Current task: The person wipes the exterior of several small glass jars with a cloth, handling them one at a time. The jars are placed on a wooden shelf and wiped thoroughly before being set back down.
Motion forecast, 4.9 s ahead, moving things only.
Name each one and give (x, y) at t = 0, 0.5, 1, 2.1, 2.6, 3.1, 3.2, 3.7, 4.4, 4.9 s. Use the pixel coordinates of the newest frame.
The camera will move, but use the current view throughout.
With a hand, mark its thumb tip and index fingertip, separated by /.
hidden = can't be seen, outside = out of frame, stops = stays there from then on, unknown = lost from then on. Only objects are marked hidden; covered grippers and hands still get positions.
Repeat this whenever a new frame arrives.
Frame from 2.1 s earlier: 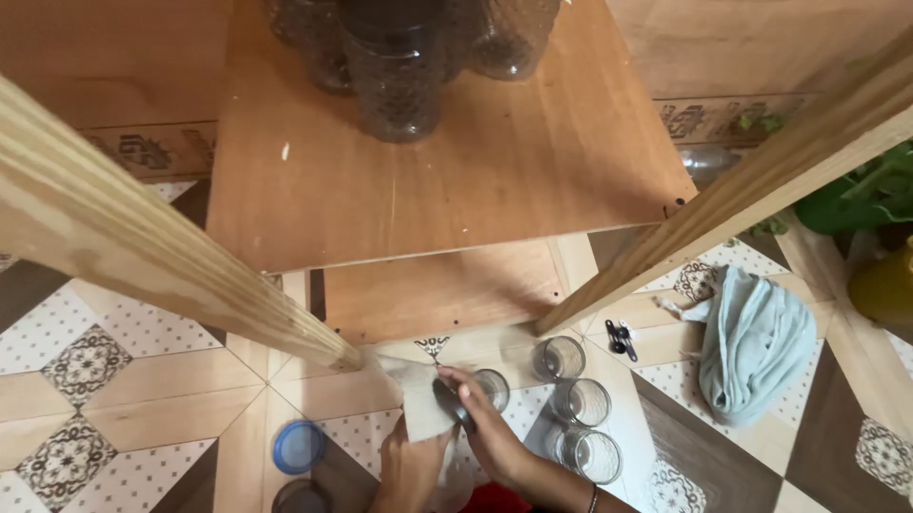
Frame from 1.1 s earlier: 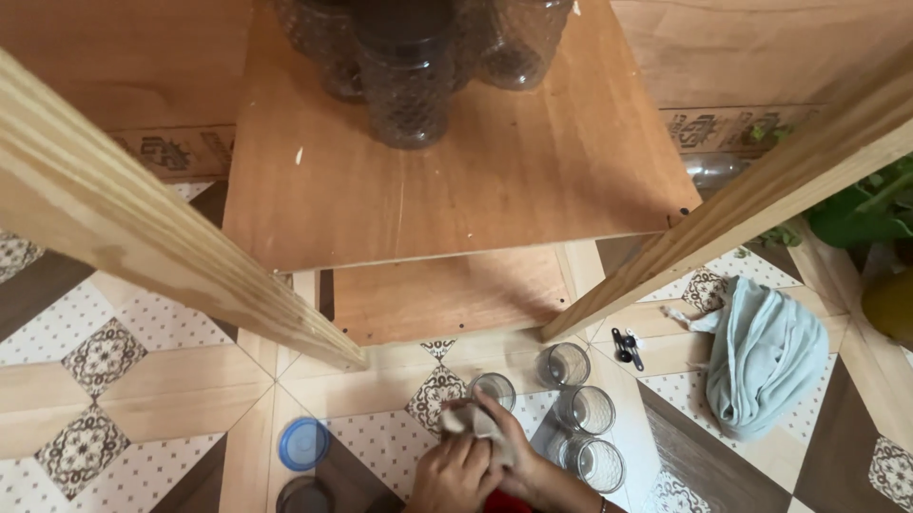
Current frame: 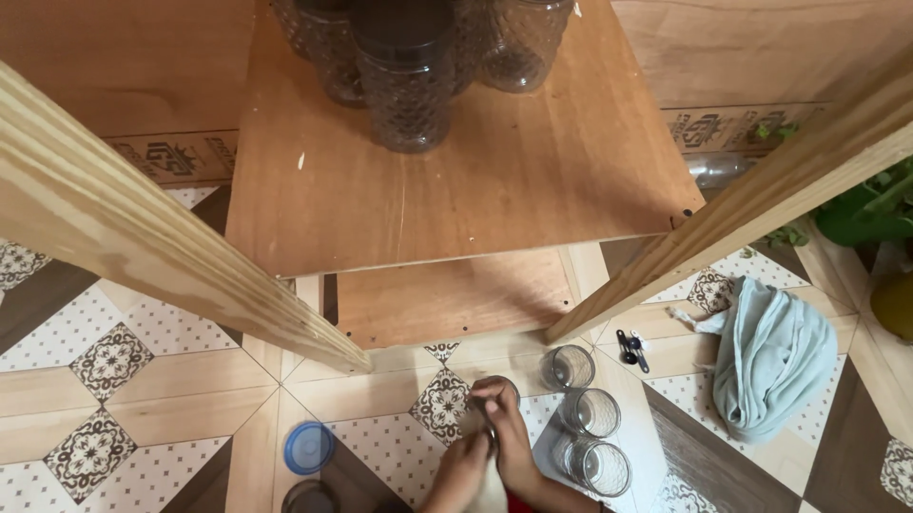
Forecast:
beige wiping cloth: (485, 470) (416, 428) (431, 413) (398, 424) (499, 456) (453, 271) (432, 121) (347, 128) (332, 113) (348, 115)
dark jar lid: (489, 425) (494, 389) (499, 381) (494, 408) (504, 408) (608, 164) (621, 41) (541, 64) (507, 22) (507, 22)
textured glass jar: (485, 396) (485, 395) (473, 395) (462, 435) (477, 418) (514, 206) (483, 152) (520, 132) (495, 96) (495, 96)
left hand: (488, 428)/(494, 439) (384, 393)/(411, 400) (436, 426)/(424, 407) (471, 459)/(452, 419) (472, 488)/(482, 471) (452, 285)/(387, 228) (391, 157)/(331, 123) (309, 144)/(289, 147) (294, 121)/(291, 153) (308, 119)/(294, 143)
right hand: (492, 406)/(477, 397) (472, 415)/(498, 362) (473, 394)/(484, 356) (496, 389)/(463, 388) (492, 394)/(466, 418) (596, 232)/(602, 146) (593, 111)/(622, 16) (498, 104)/(571, 34) (468, 116)/outside (401, 506)/(445, 403)

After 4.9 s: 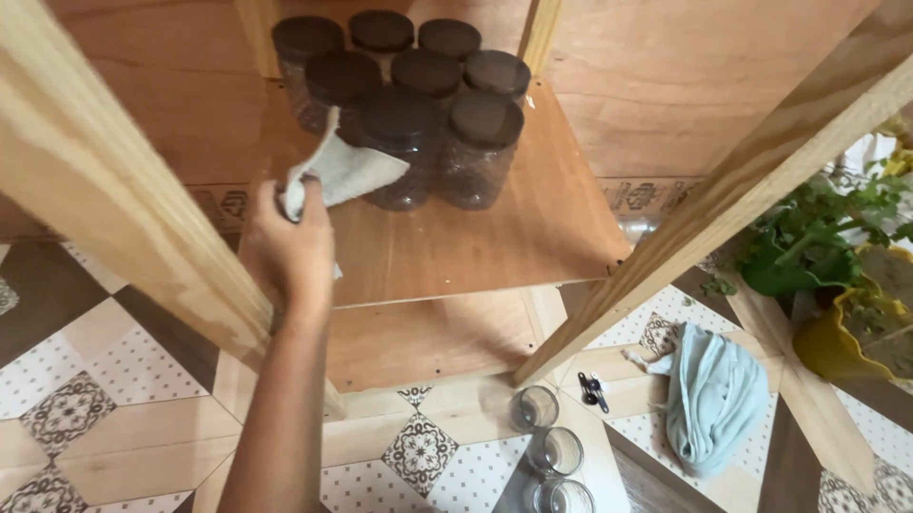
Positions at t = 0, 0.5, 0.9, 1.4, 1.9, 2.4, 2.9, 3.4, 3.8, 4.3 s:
beige wiping cloth: (342, 171) (333, 164) (327, 164) (334, 164) (331, 163) (345, 168) (324, 158) (380, 186) (414, 292) (440, 426)
textured glass jar: (534, 409) (534, 409) (534, 409) (534, 409) (534, 409) (534, 409) (480, 400) (456, 402) (435, 387) (383, 431)
textured glass jar: (553, 452) (553, 452) (553, 452) (553, 452) (553, 452) (512, 442) (496, 452) (490, 460) stops
textured glass jar: (562, 499) (562, 499) (562, 499) (562, 499) (562, 499) (513, 494) (500, 505) stops
left hand: (310, 175)/(296, 194) (300, 172)/(286, 192) (296, 167)/(280, 180) (301, 166)/(291, 184) (300, 163)/(294, 184) (309, 167)/(303, 191) (291, 154)/(292, 173) (365, 223)/(337, 199) (395, 341)/(404, 299) (448, 440)/(465, 437)
right hand: (395, 499)/(432, 405) outside/(431, 452) outside/(445, 494) outside/(441, 499) (632, 426)/(614, 422) (548, 436)/(523, 430) (513, 401)/(510, 393) (467, 442)/(479, 376) (453, 421)/(467, 363) (419, 476)/(408, 441)

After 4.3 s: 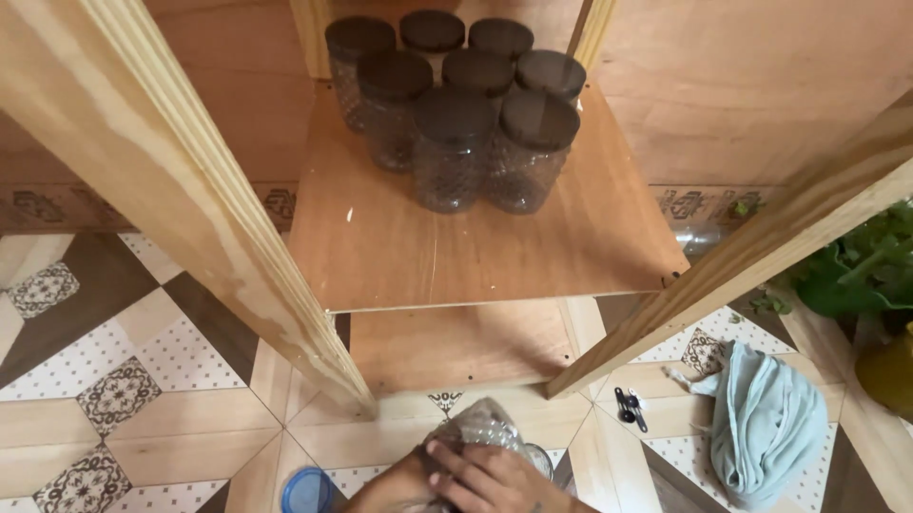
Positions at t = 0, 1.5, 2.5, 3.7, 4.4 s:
beige wiping cloth: (479, 427) (580, 239) (460, 166) (558, 195) (510, 124)
textured glass jar: (474, 439) (552, 200) (453, 173) (533, 166) (488, 143)
left hand: (487, 442)/(504, 441) (470, 221)/(522, 106) (498, 187)/(478, 139) (539, 166)/(503, 114) (546, 173)/(530, 137)
right hand: (461, 476)/(451, 441) (540, 240)/(449, 138) (442, 221)/(495, 129) (696, 174)/(523, 120) (526, 136)/(541, 73)

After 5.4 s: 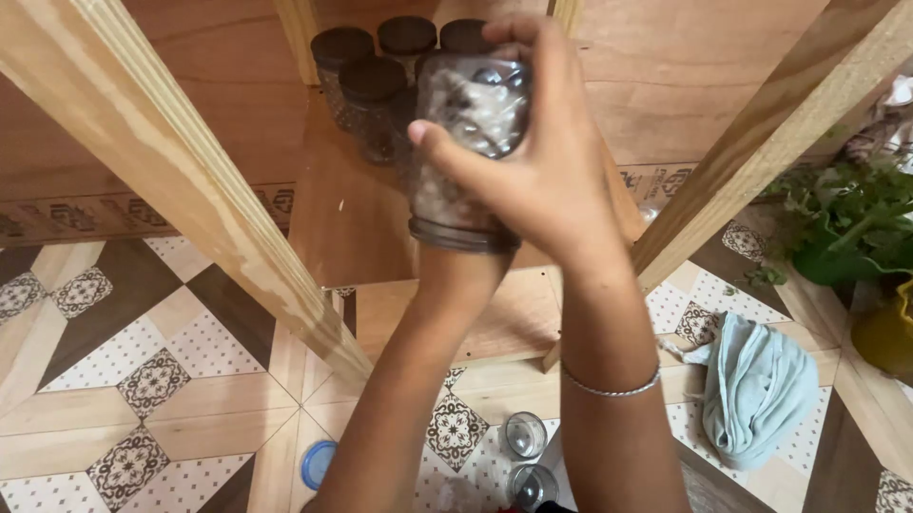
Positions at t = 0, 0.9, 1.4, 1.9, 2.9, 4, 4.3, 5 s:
beige wiping cloth: (478, 114) (483, 142) (465, 156) (437, 126) (484, 156) (408, 129) (508, 162) (489, 160)
textured glass jar: (471, 150) (476, 138) (459, 146) (426, 163) (464, 139) (400, 162) (490, 175) (474, 172)
left hand: (523, 180)/(501, 137) (477, 153)/(487, 113) (430, 129)/(454, 95) (483, 155)/(467, 108) (495, 82)/(427, 48) (434, 158)/(418, 125) (514, 209)/(474, 122) (481, 169)/(456, 111)
right hand: (423, 135)/(501, 45) (477, 118)/(471, 86) (498, 133)/(460, 60) (392, 166)/(450, 85) (498, 131)/(416, 122) (359, 156)/(425, 59) (546, 168)/(430, 79) (520, 163)/(424, 86)

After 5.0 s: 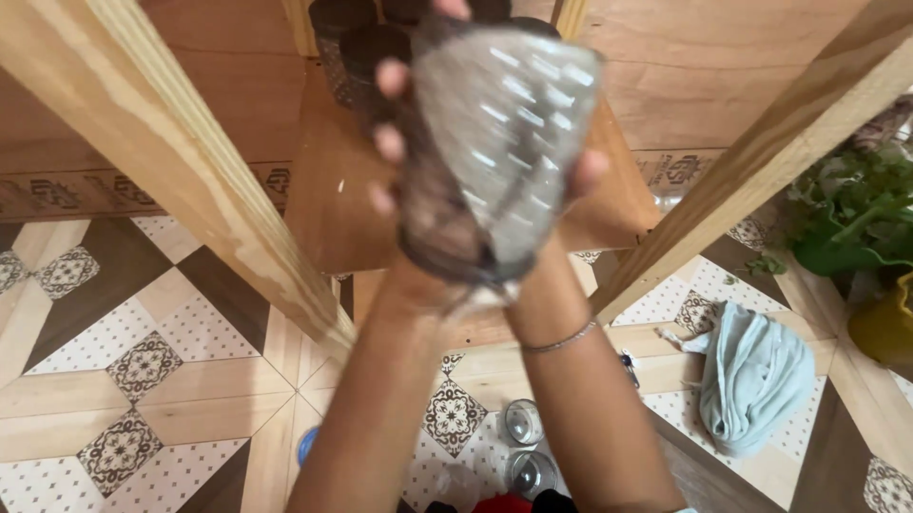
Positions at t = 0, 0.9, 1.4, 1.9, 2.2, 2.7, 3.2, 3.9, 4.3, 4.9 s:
beige wiping cloth: (511, 140) (578, 143) (551, 141) (594, 214) (598, 206) (552, 197) (476, 190) (574, 139) (556, 233) (496, 130)
textured glass jar: (495, 154) (575, 122) (583, 52) (578, 51) (603, 47) (639, 58) (579, 91) (557, 179) (591, 190) (485, 180)
left hand: (502, 150)/(475, 84) (562, 164)/(550, 104) (563, 201)/(583, 143) (569, 192)/(553, 152) (586, 184)/(571, 148) (556, 171)/(550, 132) (542, 228)/(564, 185) (586, 192)/(565, 144) (595, 95)/(447, 69) (525, 161)/(504, 106)
right hand: (554, 144)/(442, 53) (695, 108)/(514, 1) (658, 16)/(551, 16) (614, 4)/outside (692, 18)/(608, 2) (705, 38)/(602, 26) (668, 29)/(560, 35) (582, 123)/(537, 80) (802, 180)/(507, 19) (516, 171)/(479, 31)

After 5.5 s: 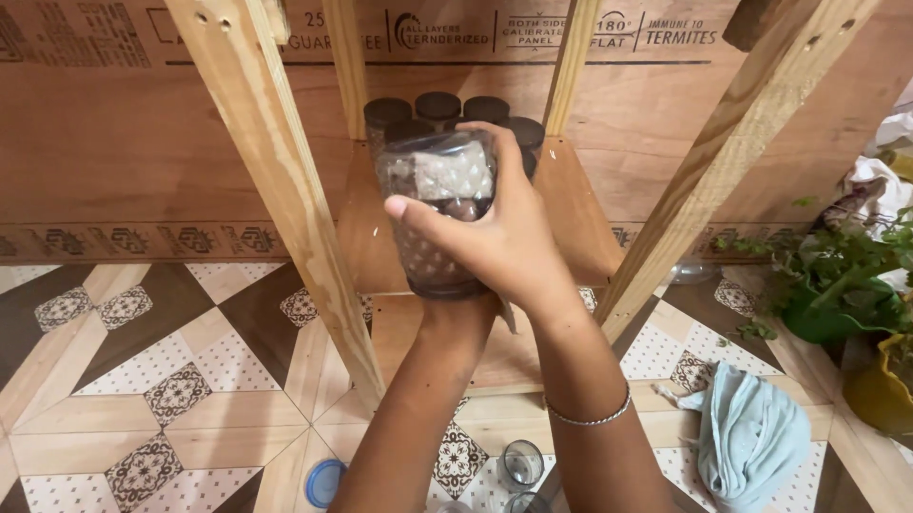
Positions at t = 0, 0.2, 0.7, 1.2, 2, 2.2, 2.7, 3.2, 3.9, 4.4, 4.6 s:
beige wiping cloth: (449, 178) (476, 198) (476, 155) (488, 210) (458, 162) (488, 163) (516, 266) (412, 187) (392, 175) (494, 190) (483, 187)
textured glass jar: (442, 214) (468, 202) (463, 196) (475, 186) (446, 197) (476, 186) (569, 155) (458, 227) (428, 247) (474, 257) (490, 260)
left hand: (484, 199)/(481, 169) (484, 189)/(482, 163) (491, 205)/(482, 185) (477, 199)/(467, 168) (473, 196)/(471, 176) (504, 218)/(506, 192) (527, 271)/(527, 242) (399, 157)/(417, 158) (351, 148)/(382, 138) (537, 230)/(518, 170) (452, 177)/(422, 120)
right hand: (411, 206)/(463, 133) (471, 202)/(464, 127) (482, 171)/(468, 138) (524, 152)/(433, 130) (451, 165)/(441, 141) (478, 152)/(479, 128) (655, 125)/(564, 118) (522, 175)/(456, 149) (467, 211)/(417, 174) (530, 159)/(499, 149) (483, 200)/(464, 173)

